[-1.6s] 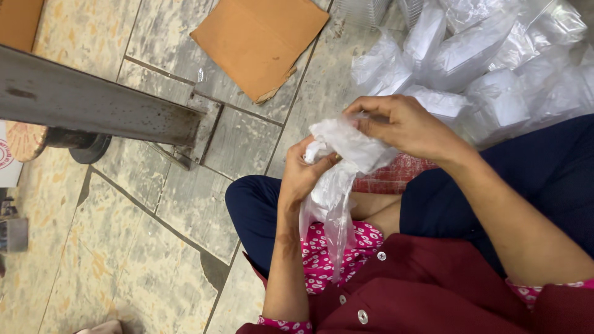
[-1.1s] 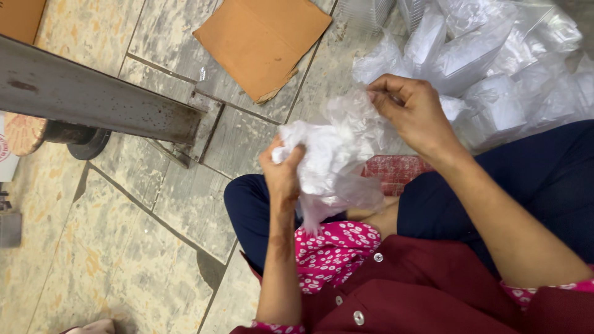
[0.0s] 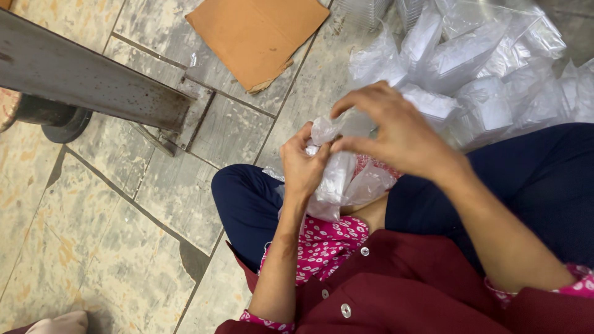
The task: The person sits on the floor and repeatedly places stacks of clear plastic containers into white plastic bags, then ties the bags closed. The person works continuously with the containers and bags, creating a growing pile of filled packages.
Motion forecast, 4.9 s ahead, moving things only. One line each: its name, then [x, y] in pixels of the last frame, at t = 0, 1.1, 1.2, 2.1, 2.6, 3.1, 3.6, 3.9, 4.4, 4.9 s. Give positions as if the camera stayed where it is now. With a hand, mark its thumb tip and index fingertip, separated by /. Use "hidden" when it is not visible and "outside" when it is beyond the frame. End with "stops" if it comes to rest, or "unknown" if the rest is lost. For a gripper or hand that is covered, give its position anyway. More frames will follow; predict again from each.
bunch of white plastic bags: [332, 181] [332, 186] [345, 184] [341, 199] [357, 203] [359, 201] [328, 198] [322, 197] [310, 191] [320, 150]
thin translucent plastic bag: [362, 176] [370, 169] [385, 172] [417, 185] [413, 170] [413, 148] [353, 160] [344, 136] [332, 140] [332, 96]
stack of clear plastic containers: [364, 11] [364, 11] [364, 11] [364, 11] outside [318, 72] [269, 112] [269, 112] [269, 112] hidden
left hand: [330, 139]/[329, 131] [335, 129]/[337, 110] [347, 125]/[347, 107] [353, 157]/[361, 154] [376, 149]/[384, 149] [379, 140]/[388, 137] [327, 129]/[337, 126] [313, 124]/[319, 128] [292, 125]/[298, 118] [289, 89]/[295, 92]
right hand: [336, 145]/[341, 115] [355, 96]/[356, 101] [356, 105]/[362, 107] [384, 71]/[384, 90] outside [334, 66]/[325, 44] [319, 118]/[316, 112] [321, 83]/[326, 98] [322, 78]/[323, 89] [332, 58]/[327, 62]

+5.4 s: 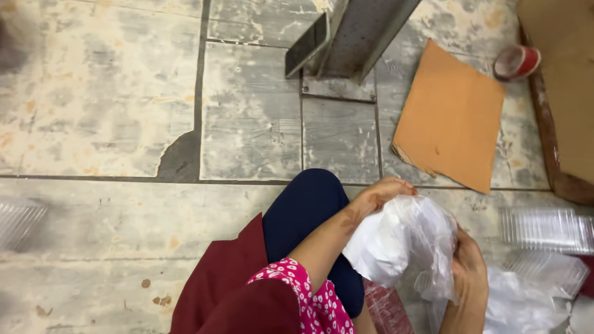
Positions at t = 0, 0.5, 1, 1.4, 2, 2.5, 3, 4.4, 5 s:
bunch of white plastic bags: [381, 243] [382, 241] [383, 235] [395, 229] [384, 237] [366, 251] [368, 250] [366, 238] [361, 241]
thin translucent plastic bag: [432, 241] [433, 240] [433, 240] [439, 209] [438, 233] [429, 236] [433, 241] [428, 231] [425, 222]
left hand: [416, 182]/[428, 186] [408, 191]/[412, 194] [416, 184]/[416, 183] [432, 188]/[430, 185] [393, 188]/[392, 187] [395, 211]/[390, 209] [398, 210]/[394, 207] [390, 200]/[387, 197] [381, 203]/[378, 196]
right hand: [450, 226]/[436, 220] [453, 233]/[441, 228] [454, 231]/[453, 224] [442, 195]/[439, 192] [437, 237]/[439, 238] [437, 247]/[430, 239] [439, 251]/[433, 241] [422, 244]/[421, 246] [429, 245]/[424, 242]

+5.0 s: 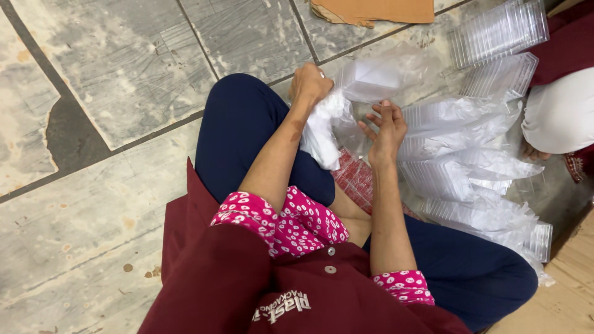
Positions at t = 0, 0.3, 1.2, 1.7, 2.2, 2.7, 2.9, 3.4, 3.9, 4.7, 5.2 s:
bunch of white plastic bags: [323, 130] [325, 133] [326, 134] [323, 133] [326, 131] [325, 128] [328, 128] [328, 134] [335, 151] [331, 154] [336, 165]
thin translucent plastic bag: [376, 82] [374, 82] [369, 96] [370, 103] [371, 84] [370, 84] [370, 86] [371, 91] [381, 117] [402, 115] [421, 114]
stack of clear plastic containers: [371, 79] [370, 78] [372, 85] [365, 100] [371, 82] [371, 82] [370, 84] [372, 90] [386, 115] [404, 114] [421, 114]
left hand: [327, 82]/[322, 76] [330, 89]/[324, 87] [332, 85]/[325, 88] [340, 82]/[330, 75] [333, 77]/[324, 72] [333, 68]/[333, 65] [333, 73]/[325, 67] [332, 89]/[339, 73] [351, 120]/[367, 107] [340, 98]/[349, 94] [351, 83]/[356, 82]
right hand: [386, 103]/[381, 102] [382, 100]/[380, 101] [371, 100]/[369, 100] [391, 98]/[385, 92] [391, 93]/[384, 87] [384, 92]/[380, 93] [377, 97]/[372, 92] [372, 109]/[383, 114] [391, 113]/[388, 114] [376, 123]/[378, 99] [450, 128]/[419, 122]

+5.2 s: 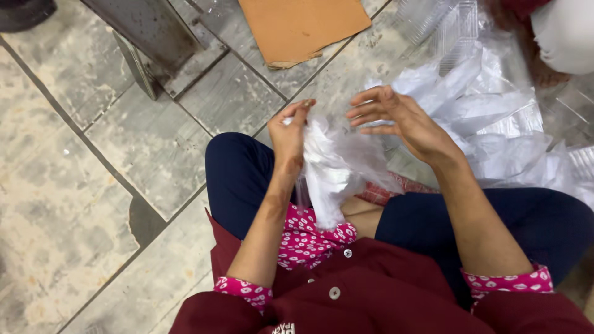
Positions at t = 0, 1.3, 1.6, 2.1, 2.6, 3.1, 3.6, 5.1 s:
bunch of white plastic bags: [327, 172] [344, 186] [337, 202] [356, 153] [355, 161] [344, 162] [341, 170] [378, 273]
thin translucent plastic bag: hidden hidden hidden [414, 111] [389, 140] [370, 132] [388, 132] [432, 176]
left hand: [306, 103]/[312, 101] [356, 129]/[364, 121] [341, 144]/[349, 139] [369, 132]/[370, 125] [374, 136]/[376, 137] [359, 134]/[353, 135] [355, 146]/[352, 136] outside
right hand: [375, 98]/[357, 106] [362, 121]/[357, 108] [353, 126]/[353, 111] [388, 99]/[381, 88] [366, 121]/[357, 111] [366, 128]/[367, 114] [391, 107]/[393, 107] [399, 120]/[393, 116]

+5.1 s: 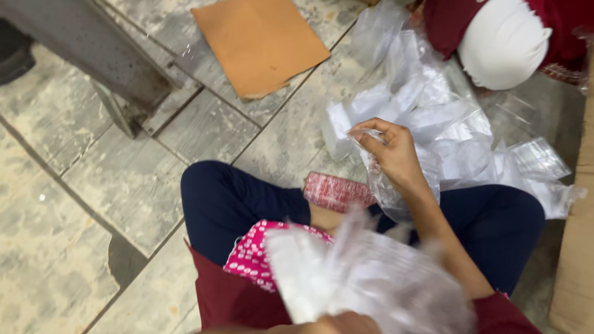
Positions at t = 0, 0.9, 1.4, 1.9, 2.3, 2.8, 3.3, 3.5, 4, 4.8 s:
bunch of white plastic bags: [339, 278] [259, 246] [228, 234] [296, 214] [309, 203] [293, 193] [302, 226] [322, 225] [323, 198] [298, 201]
thin translucent plastic bag: [394, 184] [366, 167] [377, 202] [378, 204] [362, 181] [338, 163] [346, 179] [344, 178] [345, 170] [320, 171]
right hand: [358, 136]/[352, 132] [346, 140]/[344, 134] [339, 163]/[330, 166] [352, 144]/[348, 149] [367, 125]/[353, 130] [360, 136]/[361, 134] [359, 132]/[355, 131] [354, 132]/[350, 139] [359, 132]/[355, 145] [392, 45]/[416, 20]

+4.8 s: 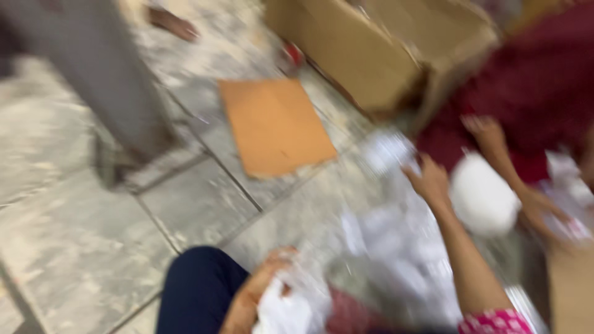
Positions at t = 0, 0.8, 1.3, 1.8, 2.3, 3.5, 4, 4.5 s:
bunch of white plastic bags: [283, 306] [300, 295] [282, 320] [287, 280] [274, 257] [288, 248] [283, 251] [283, 253]
thin translucent plastic bag: [314, 274] [341, 264] [303, 281] [310, 216] [300, 216] [301, 197] [293, 200] [293, 204]
stack of clear plastic containers: [408, 181] [304, 193] [270, 220] [270, 220] hidden [279, 209] [272, 211] [271, 216]
left hand: [296, 266]/[301, 258] [317, 263]/[318, 262] [294, 251]/[297, 251] [282, 197]/[286, 196] [261, 194]/[272, 192] [269, 200]/[265, 197] [265, 194]/[265, 199] [266, 200]/[260, 195]
right hand: [398, 168]/[419, 153] [327, 193]/[313, 173] [306, 232]/[304, 234] [327, 187]/[326, 192] [322, 183]/[319, 185] [312, 206]/[308, 205] [319, 203]/[316, 204] [314, 209]/[310, 208]

